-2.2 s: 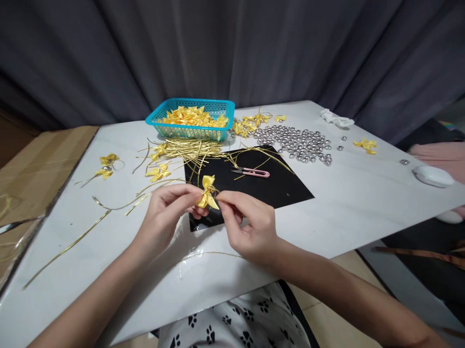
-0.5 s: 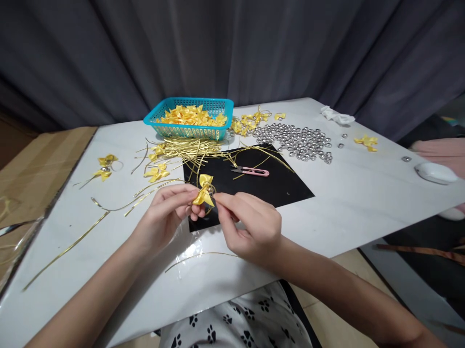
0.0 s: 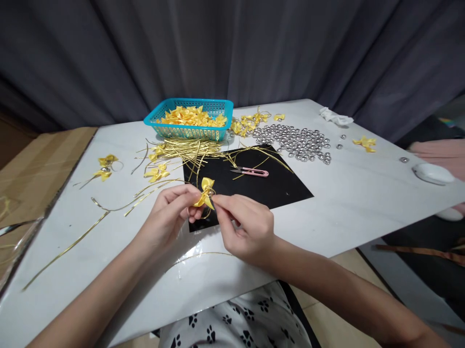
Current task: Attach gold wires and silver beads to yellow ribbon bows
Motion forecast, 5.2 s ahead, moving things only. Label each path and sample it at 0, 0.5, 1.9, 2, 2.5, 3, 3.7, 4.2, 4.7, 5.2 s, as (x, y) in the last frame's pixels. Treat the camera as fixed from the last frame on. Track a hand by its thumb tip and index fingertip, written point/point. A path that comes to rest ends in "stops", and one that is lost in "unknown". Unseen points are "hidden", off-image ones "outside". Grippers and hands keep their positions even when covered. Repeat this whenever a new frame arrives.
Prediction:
thin gold wire: (207, 212) (215, 199) (220, 218) (222, 219) (217, 210) (221, 183) (245, 190) (253, 183) (224, 220) (226, 218)
right hand: (221, 207)/(208, 206) (223, 209)/(216, 211) (213, 192)/(206, 192) (211, 191)/(206, 194) (207, 176)/(205, 184) (249, 111)/(250, 133) (293, 132)/(294, 136) (307, 126)/(319, 138) (206, 190)/(221, 191) (216, 181)/(223, 193)

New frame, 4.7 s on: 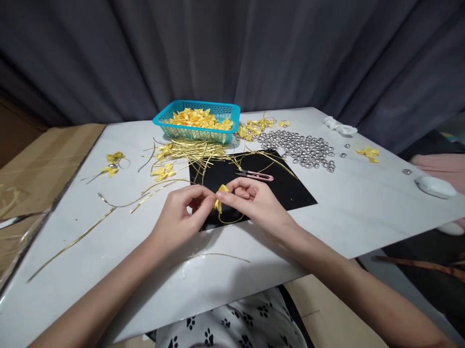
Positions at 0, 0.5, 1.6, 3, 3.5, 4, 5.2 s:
thin gold wire: (231, 221) (234, 220) (271, 199) (230, 218) (221, 220) (222, 215) (231, 214)
left hand: (215, 196)/(216, 208) (218, 198)/(216, 209) (209, 199)/(211, 205) (218, 198)/(215, 207) (223, 200)/(224, 195) (222, 199)/(220, 195) (217, 208)/(227, 207)
right hand: (216, 191)/(229, 193) (227, 183)/(232, 195) (399, 147)/(362, 200) (220, 194)/(226, 197) (223, 196)/(228, 204) (224, 194)/(229, 203) (221, 190)/(232, 200)

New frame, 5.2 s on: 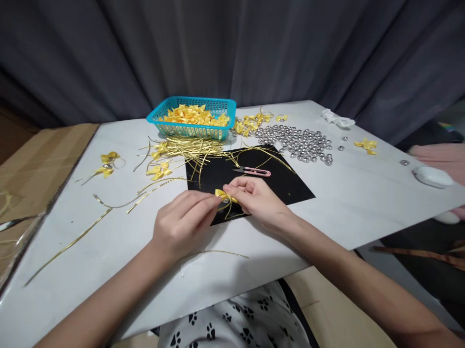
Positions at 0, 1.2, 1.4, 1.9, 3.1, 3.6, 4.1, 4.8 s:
yellow ribbon bow with silver bead: (225, 197) (218, 189) (214, 186) (213, 186) (216, 187) (217, 188) stops
thin gold wire: (228, 211) (224, 214) (222, 209) (223, 207) (229, 197) (227, 210) (226, 212) (229, 214)
left hand: (213, 205)/(224, 204) (217, 190)/(211, 194) (209, 187)/(206, 188) (210, 185)/(209, 188) (220, 196)/(211, 194) (219, 196)/(213, 198) (215, 195)/(210, 198) (215, 200)/(213, 202)
right hand: (218, 187)/(229, 197) (215, 193)/(227, 200) (220, 190)/(227, 201) (224, 188)/(229, 195) (217, 193)/(217, 196) (222, 193)/(224, 199) stops

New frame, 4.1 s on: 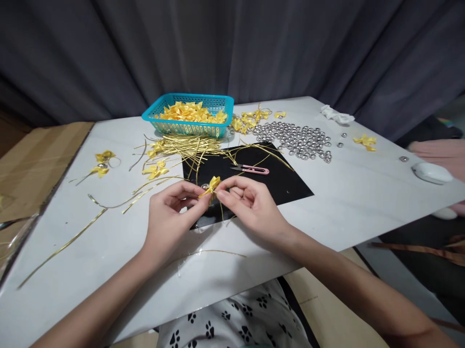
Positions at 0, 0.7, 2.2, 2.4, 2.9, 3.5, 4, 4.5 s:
yellow ribbon bow with silver bead: (211, 187) (213, 189) (196, 180) (194, 180) (205, 190) (206, 192) (199, 184) (196, 185)
thin gold wire: (222, 212) (225, 213) (229, 191) (229, 200) (219, 204) (205, 212) (205, 202) (204, 204)
left hand: (211, 194)/(206, 197) (211, 200)/(209, 201) (196, 181)/(192, 184) (193, 180)/(190, 183) (207, 190)/(209, 184) (205, 183)/(206, 187) (196, 179)/(197, 181) (195, 178)/(195, 181)
right hand: (214, 193)/(218, 196) (218, 191)/(221, 197) (257, 164)/(259, 185) (265, 172)/(277, 201) (193, 172)/(186, 181) (200, 172)/(196, 174) (203, 186)/(199, 182) (202, 186)/(198, 179)

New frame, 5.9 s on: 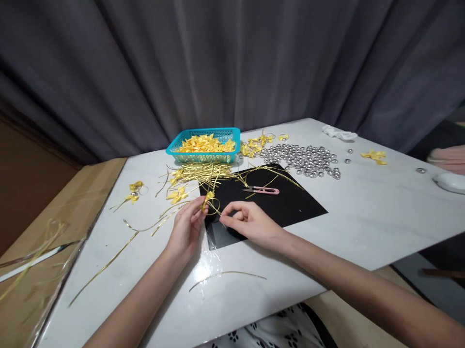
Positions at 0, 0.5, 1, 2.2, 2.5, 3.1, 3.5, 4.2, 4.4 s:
yellow ribbon bow with silver bead: (209, 199) (215, 204) (218, 207) (213, 202) (204, 196) (209, 199) (217, 205) (225, 211) (220, 207)
thin gold wire: (217, 210) (218, 216) (218, 222) (215, 213) (222, 208) (223, 205) (223, 210) (222, 202) (229, 206)
left hand: (204, 198)/(204, 196) (213, 201)/(212, 200) (218, 204)/(217, 203) (212, 202)/(208, 203) (203, 197)/(201, 199) (210, 200)/(207, 201) (219, 204)/(205, 201) (225, 212)/(202, 214) (219, 207)/(196, 212)
right hand: (220, 217)/(224, 221) (221, 204)/(223, 207) (222, 207)/(219, 208) (220, 210)/(224, 212) (230, 205)/(230, 208) (231, 199)/(232, 201) (221, 204)/(224, 207) (224, 191)/(226, 195) (229, 192)/(232, 197)

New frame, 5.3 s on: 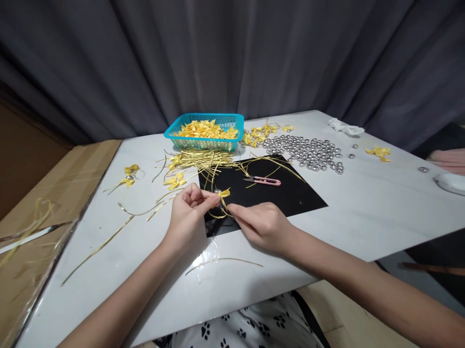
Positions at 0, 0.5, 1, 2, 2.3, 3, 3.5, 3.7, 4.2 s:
yellow ribbon bow with silver bead: (223, 195) (221, 193) (222, 194) (229, 202) (231, 203) (223, 197) (221, 196) (226, 198) (226, 196)
thin gold wire: (220, 215) (220, 210) (221, 208) (228, 215) (228, 196) (222, 211) (223, 211) (226, 213) (228, 215)
left hand: (222, 195)/(196, 203) (219, 196)/(193, 203) (221, 195)/(195, 202) (227, 204)/(203, 212) (228, 205)/(201, 211) (222, 199)/(194, 208) (221, 199)/(193, 209) (223, 201)/(196, 210) (223, 200)/(198, 214)
right hand: (238, 215)/(225, 210) (231, 211)/(225, 204) (237, 212)/(227, 204) (233, 193)/(232, 195) (231, 183)/(232, 189) (239, 221)/(222, 209) (240, 224)/(224, 213) (237, 220)/(225, 212) (226, 201)/(227, 206)

